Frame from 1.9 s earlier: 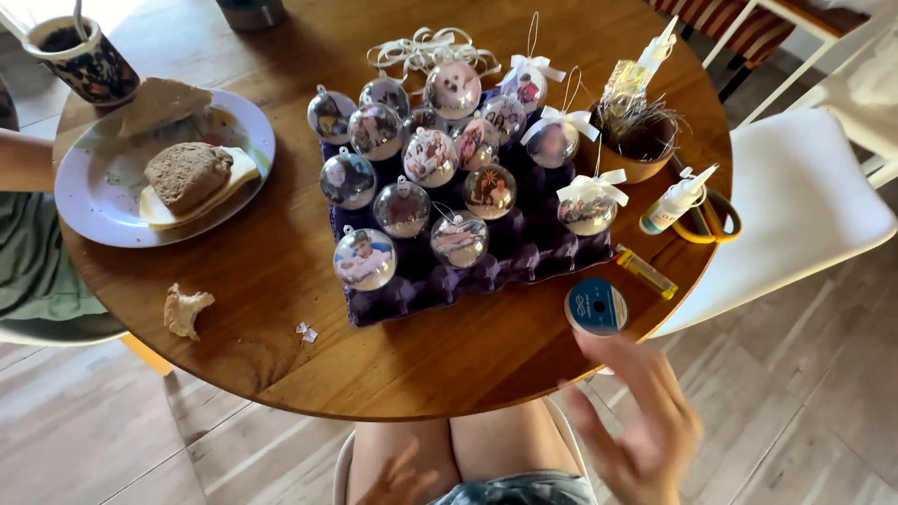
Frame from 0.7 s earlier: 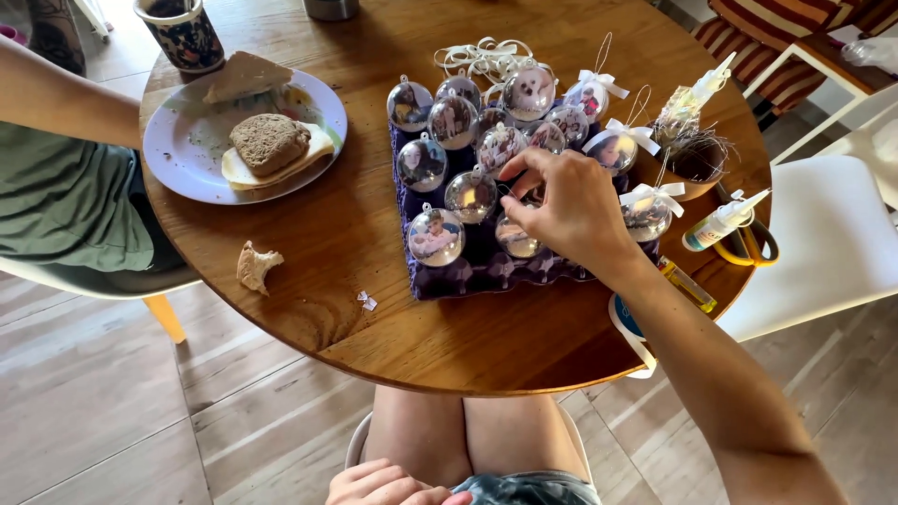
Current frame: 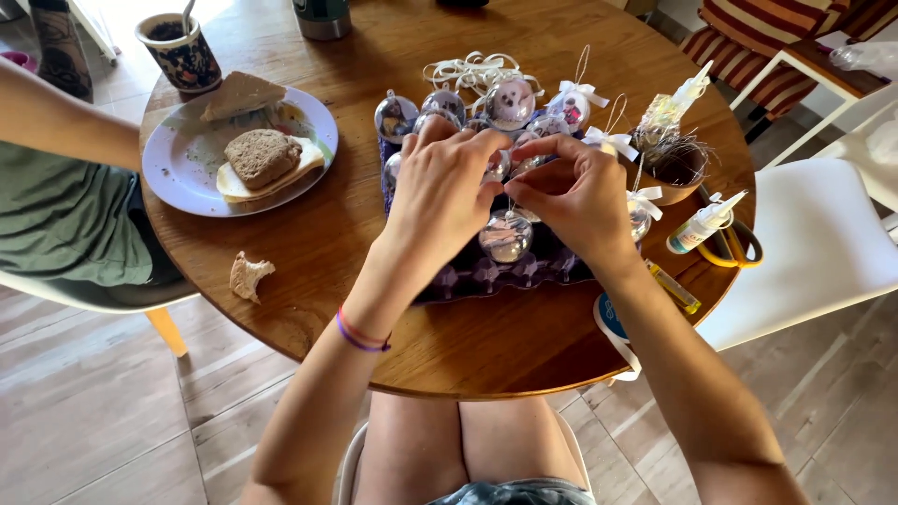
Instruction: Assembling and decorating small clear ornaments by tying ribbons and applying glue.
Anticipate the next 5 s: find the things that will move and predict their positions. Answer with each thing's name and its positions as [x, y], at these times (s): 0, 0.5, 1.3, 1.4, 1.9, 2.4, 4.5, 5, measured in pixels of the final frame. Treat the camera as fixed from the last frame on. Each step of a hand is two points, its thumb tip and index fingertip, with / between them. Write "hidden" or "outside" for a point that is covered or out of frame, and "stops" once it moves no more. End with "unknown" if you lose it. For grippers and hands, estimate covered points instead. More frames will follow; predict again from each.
yellow-handled scissors: [724, 236] [724, 236] [724, 236] [724, 236] [724, 236] [724, 236] [750, 277] [628, 236]
left hand: [492, 188]/[504, 142] [528, 212]/[523, 149] [525, 197]/[515, 190] [524, 194]/[516, 187] [522, 188]/[516, 187] [523, 184]/[520, 184] stops
right hand: [508, 191]/[508, 162] [514, 190]/[518, 150] [504, 246]/[525, 181] [505, 241]/[538, 181] [502, 237]/[549, 179] [503, 242]/[550, 187] [734, 282]/[735, 237] [617, 238]/[589, 206]

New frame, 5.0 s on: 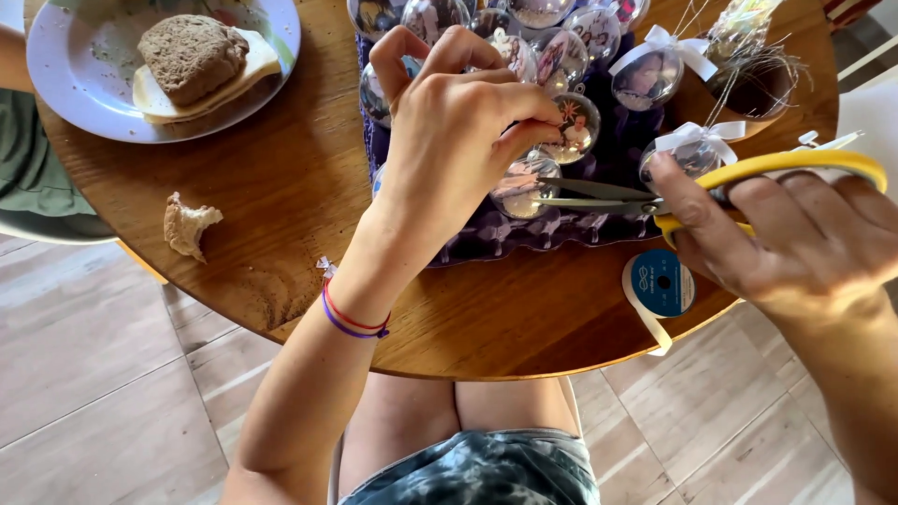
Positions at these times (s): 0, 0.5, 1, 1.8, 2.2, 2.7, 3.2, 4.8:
yellow-handled scissors: [695, 203] [693, 171] [707, 151] [680, 215] [674, 208] [670, 206] [666, 206] hidden
left hand: [565, 124]/[554, 125] [564, 128]/[553, 130] [560, 122]/[548, 130] [524, 120]/[529, 130] [529, 121]/[531, 132] [526, 120]/[534, 127] [530, 121]/[534, 127] [559, 112]/[552, 115]
right hand: [684, 210]/[648, 158] [693, 131]/[642, 133] [662, 132]/[739, 201] [638, 254]/[618, 238] [637, 247]/[615, 238] [630, 246]/[619, 239] [625, 246]/[624, 247] unknown

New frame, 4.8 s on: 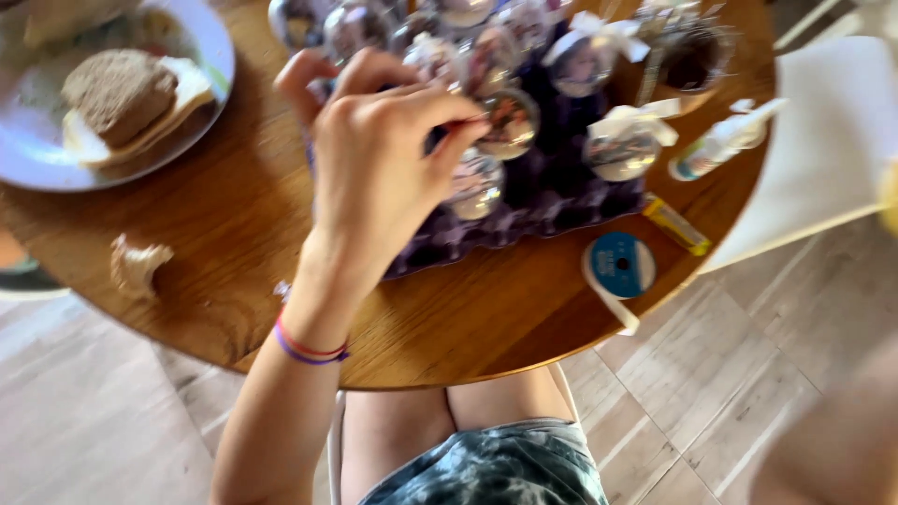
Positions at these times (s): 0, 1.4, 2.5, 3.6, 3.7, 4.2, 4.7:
clear photo ball ornament with silver string: [473, 185] [479, 182] [455, 194] [452, 194] stops
clear glue bottle with white nozzle and teal label: [720, 143] [870, 150] [620, 145] [587, 141] [571, 148] [526, 158] [520, 159]
left hand: [482, 116]/[474, 121] [485, 117]/[479, 110] [475, 118]/[465, 131] [470, 117]/[463, 135] [471, 119]/[460, 134] [452, 121]/[456, 137] [444, 122]/[454, 131]

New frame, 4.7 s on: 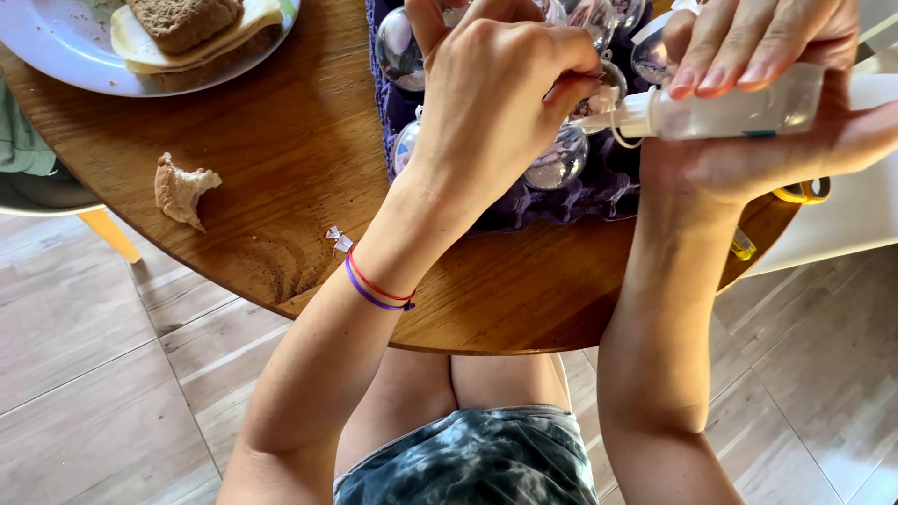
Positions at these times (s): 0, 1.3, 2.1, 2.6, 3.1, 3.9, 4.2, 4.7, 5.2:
clear photo ball ornament with silver string: [554, 156] [558, 158] [583, 158] [599, 167] [583, 158] [577, 159] [576, 155] [568, 159] [563, 158]
clear glue bottle with white nozzle and teal label: [718, 107] [786, 141] outside outside outside [868, 72] [817, 96] [746, 112] [725, 120]
left hand: [573, 71]/[583, 83] [581, 72]/[584, 91] [616, 77]/[614, 70] [627, 81]/[627, 79] [618, 77]/[615, 67] [616, 77]/[613, 57] [619, 80]/[612, 61] [620, 71]/[608, 79] [591, 69]/[597, 96]
right hand: outside/[755, 89] outside/[861, 115] outside unknown

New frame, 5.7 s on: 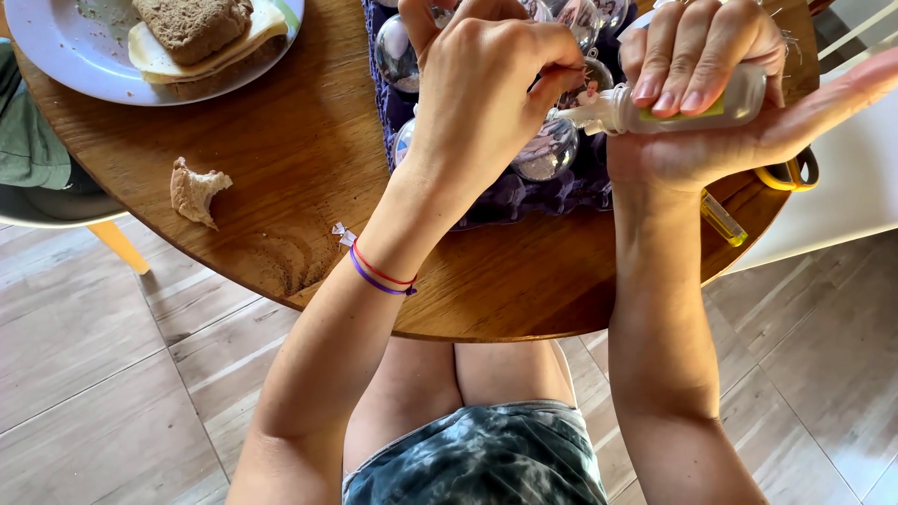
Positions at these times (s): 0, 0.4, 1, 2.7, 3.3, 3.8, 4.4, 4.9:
clear glue bottle with white nozzle and teal label: [676, 102] [670, 106] [665, 105] [804, 45] [679, 85] [676, 88] stops
left hand: [571, 70]/[571, 76] [574, 69]/[571, 78] [574, 71]/[569, 84] [576, 66]/[580, 73] [578, 74]/[565, 81] [577, 74]/[560, 86] [574, 75]/[553, 89] [569, 74]/[552, 90]
right hand: [886, 99]/[697, 113] [873, 97]/[684, 115] [862, 91]/[684, 114] outside/[835, 49] [834, 56]/[710, 63] [822, 54]/[710, 77] [808, 56]/[709, 91] [792, 44]/[719, 69]

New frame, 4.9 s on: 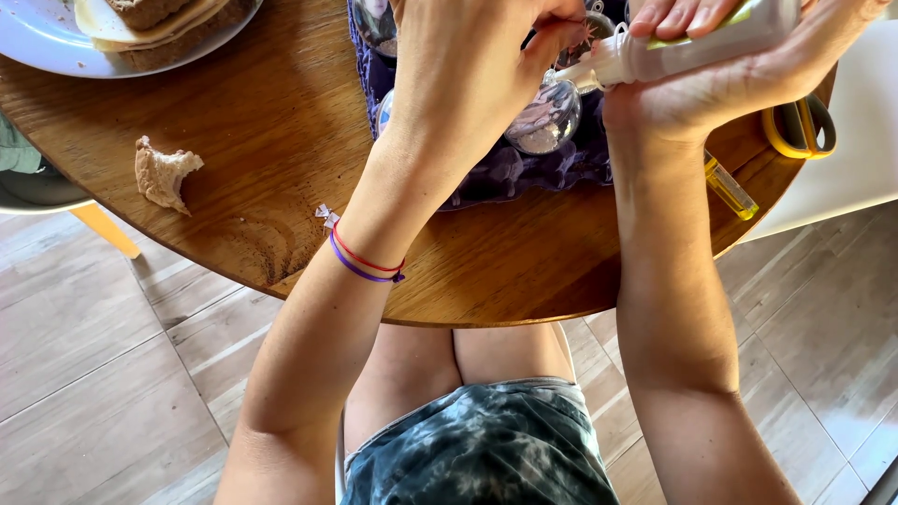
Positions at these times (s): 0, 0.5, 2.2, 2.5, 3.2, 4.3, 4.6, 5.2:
clear photo ball ornament with silver string: [543, 118] [544, 118] [550, 108] [553, 109] [565, 115] stops
clear glue bottle with white nozzle and teal label: [695, 39] [691, 40] hidden hidden outside [834, 97] stops
left hand: [575, 27]/[555, 46] [561, 25]/[554, 49] [584, 13]/[569, 26] [586, 12]/[578, 24] [595, 21]/[599, 10] [598, 25]/[591, 26] [602, 23]/[593, 20] [613, 13]/[602, 18]

